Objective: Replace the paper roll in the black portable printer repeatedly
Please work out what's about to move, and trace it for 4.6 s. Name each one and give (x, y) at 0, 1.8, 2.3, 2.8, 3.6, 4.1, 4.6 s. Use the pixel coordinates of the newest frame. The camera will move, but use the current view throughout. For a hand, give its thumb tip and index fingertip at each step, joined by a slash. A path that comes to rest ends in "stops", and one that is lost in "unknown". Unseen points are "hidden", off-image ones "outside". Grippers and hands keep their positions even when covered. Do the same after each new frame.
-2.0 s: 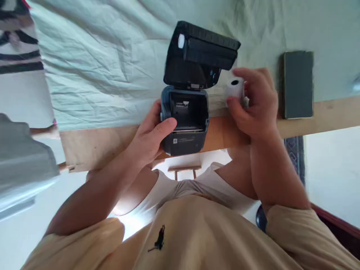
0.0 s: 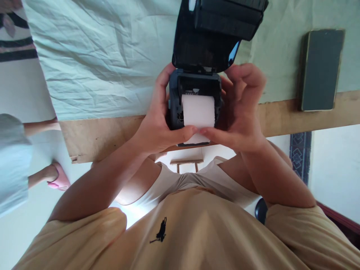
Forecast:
black portable printer: (195, 97) (196, 106) (194, 107) (198, 107) (193, 103) (193, 100) (189, 93)
thick white paper roll with small core: (198, 113) hidden hidden hidden hidden hidden (191, 106)
left hand: (197, 126)/(177, 64) (209, 123)/(186, 93) (196, 120)/(183, 90) (177, 93)/(185, 88) (166, 89)/(184, 91) (167, 83)/(186, 83) (181, 92)/(185, 88)

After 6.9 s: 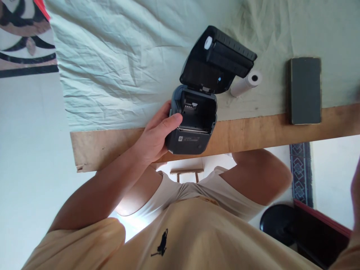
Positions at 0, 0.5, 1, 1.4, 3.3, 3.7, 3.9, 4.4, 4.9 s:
black portable printer: (194, 113) (193, 113) (193, 114) (191, 117) (196, 120) stops
left hand: (182, 111)/(189, 104) (184, 111)/(190, 105) (185, 112)/(190, 105) (185, 112)/(190, 106) (186, 139)/(184, 98) (182, 130)/(189, 109) (182, 127)/(189, 109) (171, 110)/(183, 107) (173, 113)/(181, 105)

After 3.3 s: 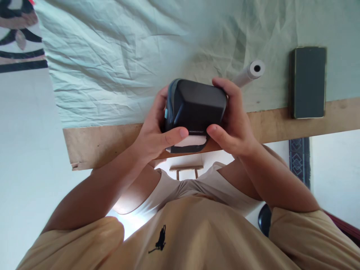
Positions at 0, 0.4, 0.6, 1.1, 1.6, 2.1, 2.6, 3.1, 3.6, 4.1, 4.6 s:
black portable printer: (195, 113) (194, 115) (194, 115) (194, 115) (193, 114) (193, 115) (193, 113) (192, 111) (188, 108) (191, 111) (191, 111)
thin white paper roll with wide black core: hidden hidden hidden hidden hidden hidden hidden (192, 116) (189, 121) hidden (296, 72)
left hand: (183, 134)/(182, 91) (179, 124)/(186, 102) (179, 120)/(186, 102) (167, 103)/(180, 100) (169, 107)/(179, 98) (168, 107)/(176, 102) (166, 103)/(174, 105) (170, 109)/(180, 100) (176, 112)/(183, 104) (175, 110)/(182, 100) (171, 112)/(184, 99)
right hand: (207, 134)/(209, 85) (203, 136)/(207, 87) (204, 135)/(207, 87) (205, 135)/(210, 85) (202, 139)/(207, 85) (202, 142)/(205, 86) (200, 138)/(206, 80) unknown

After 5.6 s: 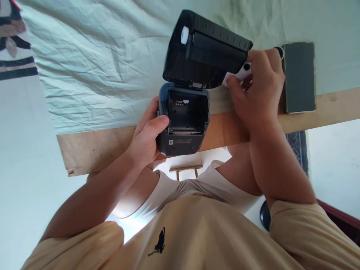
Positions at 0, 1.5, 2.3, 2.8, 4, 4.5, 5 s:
black portable printer: (184, 110) (183, 112) (183, 112) (183, 114) (184, 106) (187, 116) (186, 119)
thick white paper roll with small core: (237, 75) (226, 90) (207, 102) (192, 111) (187, 122) hidden hidden
left hand: (168, 111)/(177, 100) (167, 112)/(175, 103) (167, 110)/(176, 101) (168, 115)/(176, 101) (182, 135)/(166, 85) (183, 138)/(167, 87) (171, 125)/(175, 95)
right hand: (228, 82)/(231, 64) (222, 101)/(221, 74) unknown

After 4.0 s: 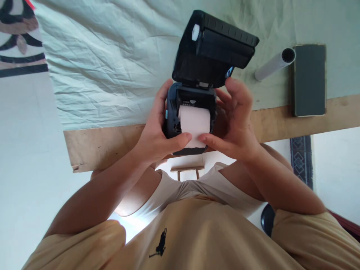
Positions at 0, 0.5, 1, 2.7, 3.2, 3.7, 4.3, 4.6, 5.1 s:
black portable printer: (192, 105) (194, 116) (194, 118) (189, 113) stops
left hand: (189, 134)/(174, 84) (189, 138)/(174, 85) (179, 123)/(183, 94) (157, 93)/(186, 97) unknown
right hand: (197, 145)/(221, 86) (262, 114)/(268, 59) (207, 136)/(207, 84) (203, 136)/(195, 86) (200, 140)/(198, 81) (199, 140)/(197, 86) stops

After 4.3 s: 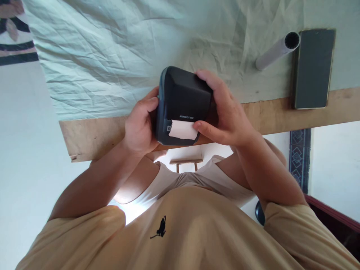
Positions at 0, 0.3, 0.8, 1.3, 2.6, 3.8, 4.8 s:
black portable printer: (183, 105) (183, 105) (182, 106) (183, 105) (182, 95) (184, 100) (184, 101)
thick white paper roll with small core: hidden hidden hidden hidden (184, 106) (290, 58) (240, 72)
left hand: (162, 90)/(174, 92) (160, 90)/(172, 95) (147, 84)/(179, 96) (146, 83)/(180, 95) (159, 89)/(175, 86) (164, 86)/(179, 89) (168, 87)/(181, 90)
right hand: (192, 132)/(190, 75) (192, 132)/(191, 75) (192, 133)/(190, 76) (192, 132)/(190, 75) (225, 73)/(242, 86) (319, 56)/(246, 51) (226, 94)/(239, 45)

